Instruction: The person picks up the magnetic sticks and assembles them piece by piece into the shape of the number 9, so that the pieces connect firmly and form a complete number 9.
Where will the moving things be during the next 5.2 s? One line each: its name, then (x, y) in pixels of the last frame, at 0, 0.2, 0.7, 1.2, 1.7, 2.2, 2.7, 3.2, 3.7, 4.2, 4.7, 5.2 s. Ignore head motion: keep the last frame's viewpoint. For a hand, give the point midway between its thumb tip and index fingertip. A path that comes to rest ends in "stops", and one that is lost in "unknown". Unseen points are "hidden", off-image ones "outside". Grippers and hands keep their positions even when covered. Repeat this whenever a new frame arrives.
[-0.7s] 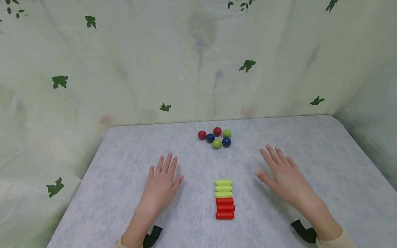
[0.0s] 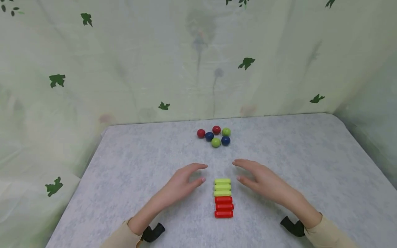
lime green magnetic stick: (223, 181) (223, 181) (222, 180) (221, 179) (219, 173) (216, 157) (216, 151) stops
dark blue magnetic ball: (226, 141) (226, 141) (226, 141) (226, 141) (226, 141) (226, 141) (226, 141) (226, 141) (226, 141) (229, 143) (228, 148) (228, 149)
left hand: (201, 172) (206, 175) (212, 178) (212, 179) (210, 173) (208, 158) (208, 153) stops
right hand: (229, 171) (226, 175) (221, 180) (219, 180) (217, 174) (215, 158) (214, 153) (222, 143) (218, 141) (221, 145) (220, 149) (219, 149)

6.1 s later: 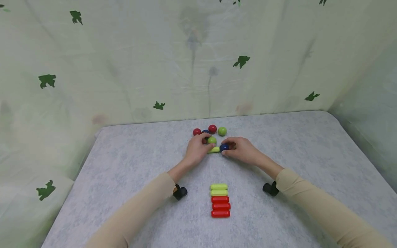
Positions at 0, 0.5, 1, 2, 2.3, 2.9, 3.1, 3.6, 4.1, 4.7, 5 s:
lime green magnetic ball: (212, 141) (208, 142) (203, 145) (202, 151) stops
left hand: (207, 140) (203, 142) (197, 145) (196, 150) (196, 150) (196, 150) (196, 149) (196, 149) (193, 148) (206, 170) (215, 185)

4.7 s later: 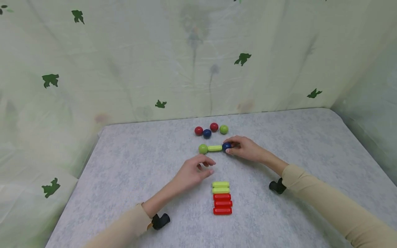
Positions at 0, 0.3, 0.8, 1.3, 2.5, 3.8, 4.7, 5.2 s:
lime green magnetic stick: (221, 185) (222, 184) (222, 184) (221, 183) (217, 182) (202, 160) stops
left hand: (208, 168) (216, 182) (217, 184) (217, 183) (214, 183) (196, 157) (197, 157) (191, 148)

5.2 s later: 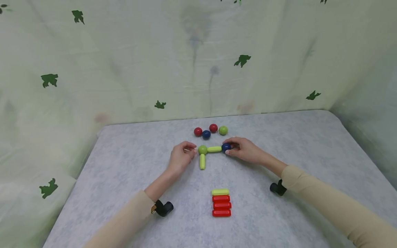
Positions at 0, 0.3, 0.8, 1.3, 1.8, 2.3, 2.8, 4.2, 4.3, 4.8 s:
red magnetic ball: (198, 132) (198, 132) (198, 132) (197, 133) (194, 136) (193, 150) (198, 168) (201, 173) stops
left hand: (191, 149) (190, 141) (192, 129) (193, 132) (190, 136) (189, 150) (194, 168) (195, 173) stops
right hand: (219, 148) (219, 148) (219, 148) (219, 148) (219, 148) (219, 148) (219, 148) (210, 155) (208, 159) (200, 164)

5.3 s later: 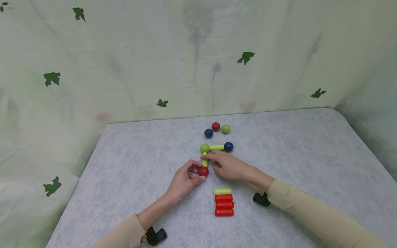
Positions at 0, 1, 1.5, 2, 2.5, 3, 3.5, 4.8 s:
lime green magnetic stick: (223, 192) (223, 192) (223, 192) (221, 191) (221, 184) (218, 172) stops
right hand: (202, 162) (201, 163) (215, 176) (217, 192) (216, 185) (213, 174) (211, 173) (218, 192)

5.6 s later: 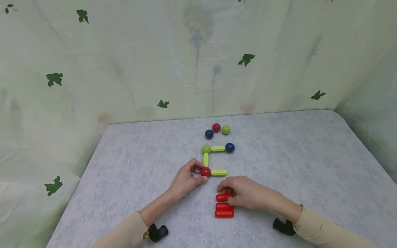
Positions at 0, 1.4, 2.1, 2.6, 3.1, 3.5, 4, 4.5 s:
red magnetic stick: (225, 197) (233, 159) stops
red magnetic ball: (216, 127) (216, 127) (216, 127) (216, 127) (216, 127) (216, 127) (213, 127) (205, 126)
right hand: (217, 197) (228, 159) (227, 156) (226, 157) (228, 145) (221, 131) (216, 132) (222, 133)

